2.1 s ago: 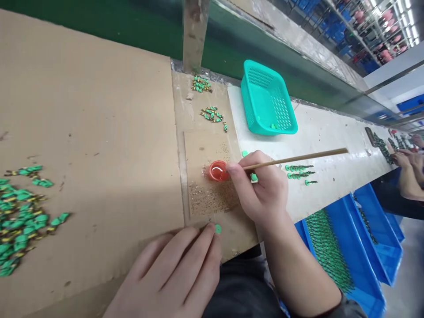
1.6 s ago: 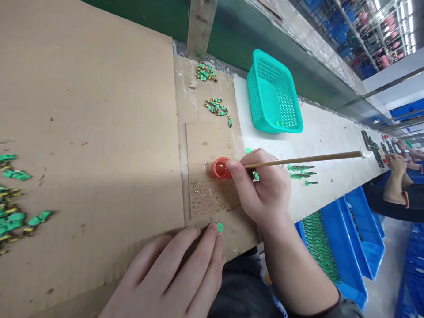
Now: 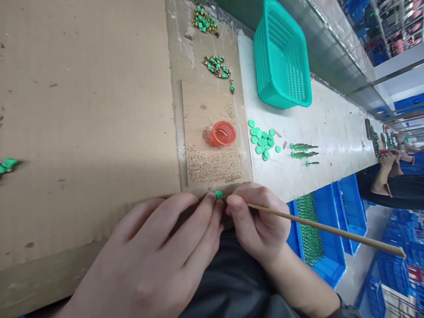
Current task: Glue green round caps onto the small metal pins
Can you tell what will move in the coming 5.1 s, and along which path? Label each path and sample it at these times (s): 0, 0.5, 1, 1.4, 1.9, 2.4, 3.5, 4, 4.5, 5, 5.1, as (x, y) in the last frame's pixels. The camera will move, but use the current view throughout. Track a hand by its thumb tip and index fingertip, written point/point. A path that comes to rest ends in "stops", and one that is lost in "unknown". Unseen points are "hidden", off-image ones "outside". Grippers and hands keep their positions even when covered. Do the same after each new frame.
wooden glue stick with metal tip: (313, 225) (345, 187) (296, 98) (291, 100) (287, 99) (316, 221) (331, 205) (310, 210) (303, 235) (294, 232) (296, 233)
green round cap: (219, 194) (219, 194) (217, 195) (217, 194) (217, 194) (218, 194) (220, 193) (213, 201) stops
left hand: (213, 237)/(220, 214) (208, 232)/(221, 210) (209, 235)/(216, 217) (207, 236)/(216, 215) (208, 234)/(216, 216) (212, 236)/(219, 213) (213, 227)/(227, 200) (184, 241)/(192, 222) unknown
right hand: (231, 200)/(229, 216) (258, 168)/(256, 187) (223, 109)/(234, 141) (221, 110)/(231, 140) (220, 109)/(228, 138) (240, 202)/(238, 217) (271, 191)/(262, 200) (271, 203)/(258, 205) (269, 210)/(248, 200) (257, 206)/(241, 200) (258, 207)/(242, 201)

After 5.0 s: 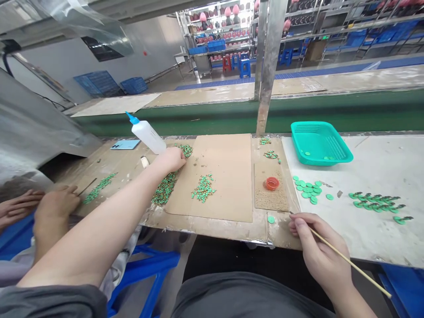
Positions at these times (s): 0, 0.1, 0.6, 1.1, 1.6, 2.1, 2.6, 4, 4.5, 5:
wooden glue stick with metal tip: (340, 254) (341, 255) (340, 256) (307, 247) (306, 247) (329, 249) (304, 214) (301, 206) (294, 208) (276, 205)
small green and gold metal pin: hidden hidden (178, 177) (203, 185) (256, 203) (269, 209) (271, 211) (278, 211) stops
left hand: (189, 164)/(183, 160) (188, 165)/(182, 161) (183, 175)/(175, 176) unknown
right hand: (294, 217)/(289, 219) (294, 218)/(289, 219) (293, 219)/(289, 220) (266, 217)/(262, 213) (274, 219)/(275, 217) (276, 217)/(295, 221) (312, 211)/(304, 192) (286, 210)/(283, 219) (280, 209)/(277, 218) (277, 209)/(275, 217)

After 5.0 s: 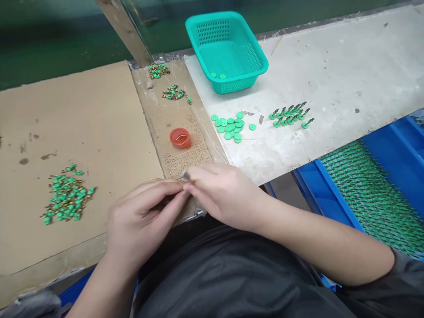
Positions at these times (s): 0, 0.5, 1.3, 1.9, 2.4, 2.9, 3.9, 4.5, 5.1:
wooden glue stick with metal tip: (186, 178) (203, 155) (237, 157) (258, 192) (332, 191) (330, 174) (273, 160) (237, 110) (191, 100)
green round cap: (195, 187) (195, 188) (175, 214) (209, 191) (307, 117) hidden hidden hidden hidden
small green and gold metal pin: (193, 185) (194, 186) (165, 204) (202, 185) hidden hidden hidden hidden hidden
left hand: (185, 190)/(190, 189) (190, 190)/(193, 188) (168, 199)/(162, 200) (211, 184)/(197, 180) (305, 114)/(302, 120) (242, 105)/(230, 103) (192, 194)/(195, 188) (187, 210)/(197, 200) (185, 219)/(198, 203)
right hand: (186, 183)/(190, 193) (185, 178)/(195, 191) (207, 179)/(215, 187) (240, 201)/(240, 210) (313, 193)/(312, 204) (324, 192)/(313, 191) (294, 134)/(236, 159) (198, 115)/(191, 134) (158, 119)/(177, 136)

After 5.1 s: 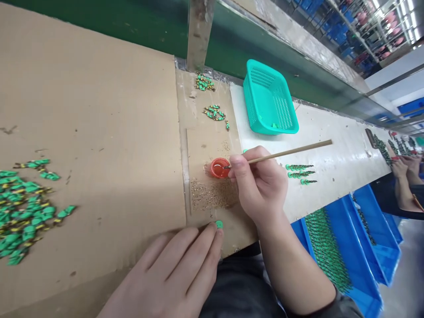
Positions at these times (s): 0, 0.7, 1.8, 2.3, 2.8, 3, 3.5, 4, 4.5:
wooden glue stick with metal tip: (276, 155) (273, 155) (295, 248) (293, 244) (312, 224) (310, 174) (269, 151) (264, 151) (323, 184)
left hand: (201, 264)/(217, 244) (207, 267)/(217, 242) (208, 275)/(222, 242) unknown
right hand: (233, 155)/(232, 171) (227, 157)/(229, 176) (240, 232)/(234, 240) (237, 230)/(234, 241) (254, 214)/(248, 222) (251, 176)/(248, 187) (224, 156)/(229, 177) (222, 156)/(227, 176) (245, 178)/(246, 193)

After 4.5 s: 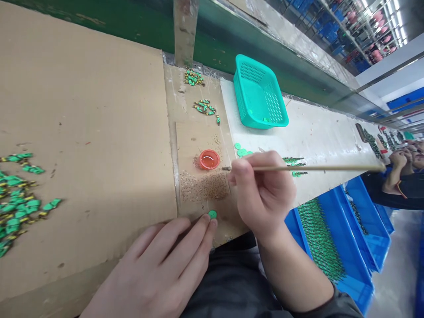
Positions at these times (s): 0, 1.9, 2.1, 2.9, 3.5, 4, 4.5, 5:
wooden glue stick with metal tip: (301, 168) (276, 226) (276, 230) (291, 219) (303, 233) (301, 231) (290, 284) (313, 277)
small green and gold metal pin: hidden hidden hidden hidden hidden hidden outside (255, 296)
right hand: (230, 166)/(232, 182) (225, 218)/(225, 232) (226, 218)/(226, 232) (257, 217)/(251, 220) (274, 223)/(252, 218) (275, 224)/(252, 221) (239, 286)/(239, 282) outside/(271, 263)

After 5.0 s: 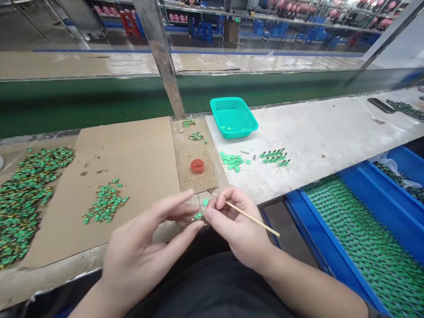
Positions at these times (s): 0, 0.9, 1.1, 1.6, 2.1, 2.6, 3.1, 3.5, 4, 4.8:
wooden glue stick with metal tip: (244, 213) (239, 190) (240, 189) (239, 182) (242, 178) (237, 183) (231, 183) (231, 187) (223, 191) (224, 175)
small green and gold metal pin: (198, 216) (204, 199) (205, 199) (205, 200) (206, 200) (208, 201) (210, 202) hidden hidden (209, 203)
left hand: (196, 221)/(195, 197) (199, 199)/(201, 201) (200, 199)/(202, 201) (200, 200)/(201, 201) (203, 200)/(204, 201) (204, 202)/(206, 202) stops
right hand: (194, 222)/(220, 210) (238, 186)/(219, 162) (238, 183)/(217, 170) (237, 182)/(227, 172) (237, 185)/(245, 186) (230, 194)/(228, 197) (212, 197)/(213, 207) (208, 200)/(212, 209) (204, 202)/(210, 211) (208, 195)/(216, 206)

